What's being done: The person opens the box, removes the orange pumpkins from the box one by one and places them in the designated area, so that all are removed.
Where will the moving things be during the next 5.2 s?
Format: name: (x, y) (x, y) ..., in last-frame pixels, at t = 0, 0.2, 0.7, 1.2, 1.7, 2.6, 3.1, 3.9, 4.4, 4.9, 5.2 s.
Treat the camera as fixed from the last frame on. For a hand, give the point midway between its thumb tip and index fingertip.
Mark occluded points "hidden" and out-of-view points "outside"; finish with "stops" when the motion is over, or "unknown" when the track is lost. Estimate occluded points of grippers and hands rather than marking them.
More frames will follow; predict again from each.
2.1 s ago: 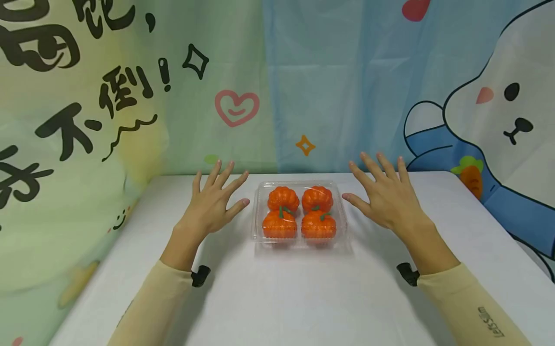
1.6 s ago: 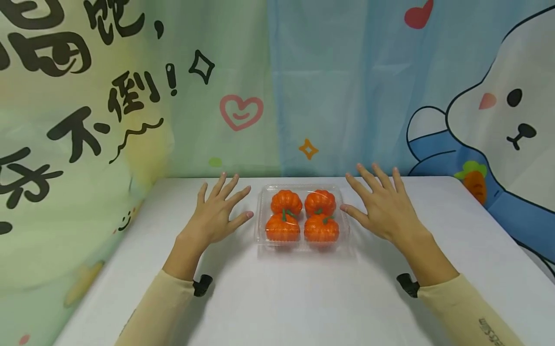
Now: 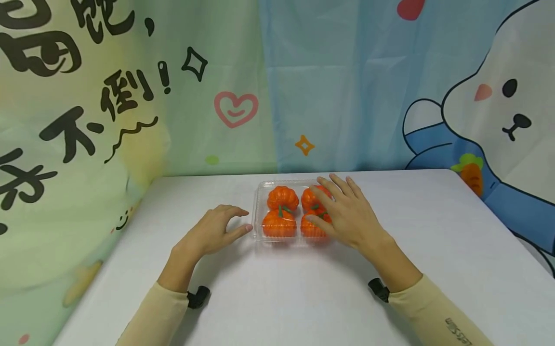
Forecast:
left hand: (257, 219) (256, 223) (258, 231) (257, 236) (258, 239) (257, 239) (256, 238) (258, 236) (256, 234) stops
right hand: (315, 202) (310, 203) (290, 208) (276, 223) (272, 234) (270, 238) (271, 236) (269, 227) (271, 220) (284, 217) (294, 215)

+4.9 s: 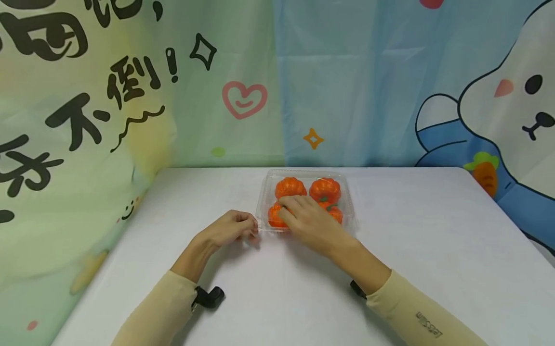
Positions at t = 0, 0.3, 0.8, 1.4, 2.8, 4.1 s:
right hand: (293, 213) (303, 212) (319, 213) (333, 215) (340, 208) (356, 158)

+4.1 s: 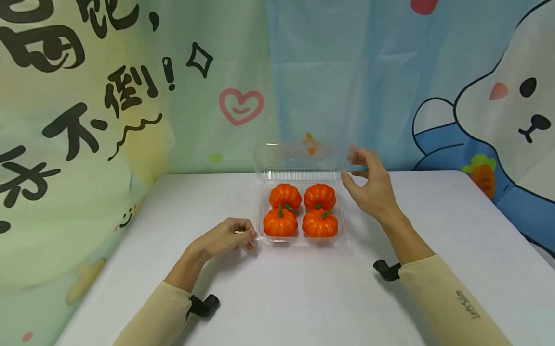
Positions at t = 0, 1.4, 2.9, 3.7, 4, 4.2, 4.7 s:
right hand: (352, 162) (343, 176) (333, 186) (329, 203) (327, 204) (327, 205) (330, 201)

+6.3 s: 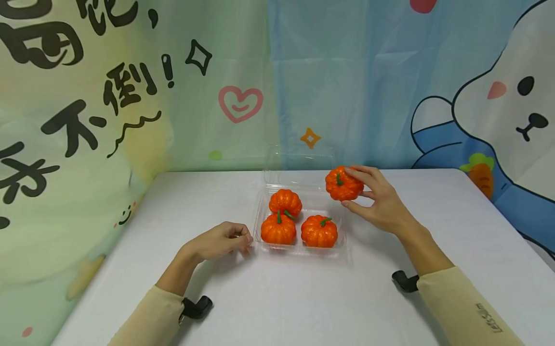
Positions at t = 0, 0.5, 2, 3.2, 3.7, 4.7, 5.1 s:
small orange pumpkin: (344, 184) (360, 185) (386, 190) (395, 197) stops
right hand: (350, 188) (366, 187) (392, 188) (403, 193) (403, 185) (372, 185) (357, 188)

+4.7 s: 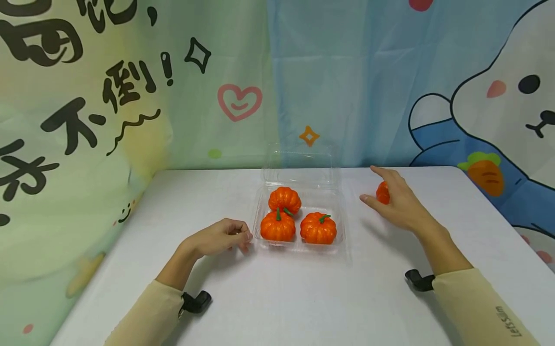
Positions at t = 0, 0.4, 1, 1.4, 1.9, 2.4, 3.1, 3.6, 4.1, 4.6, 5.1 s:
small orange pumpkin: (317, 229) (317, 229) (317, 229) (317, 229) (317, 229) (317, 229) (316, 230) (317, 217) (324, 198) (341, 189) (363, 186)
right hand: (370, 183) (356, 186) (334, 195) (325, 206) (320, 219) (320, 224) (316, 227) (318, 217) (329, 200) (346, 191) (367, 187)

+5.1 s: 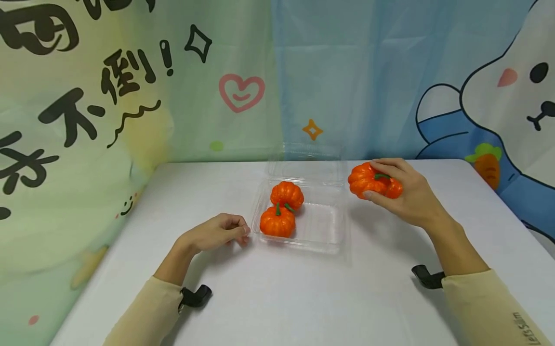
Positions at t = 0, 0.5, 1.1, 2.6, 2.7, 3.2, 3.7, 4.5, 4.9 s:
small orange pumpkin: (368, 181) (377, 187) (380, 198) (377, 207) stops
right hand: (371, 181) (379, 186) (384, 195) (381, 199) (381, 197) (367, 194) (344, 197) (315, 207) (304, 210)

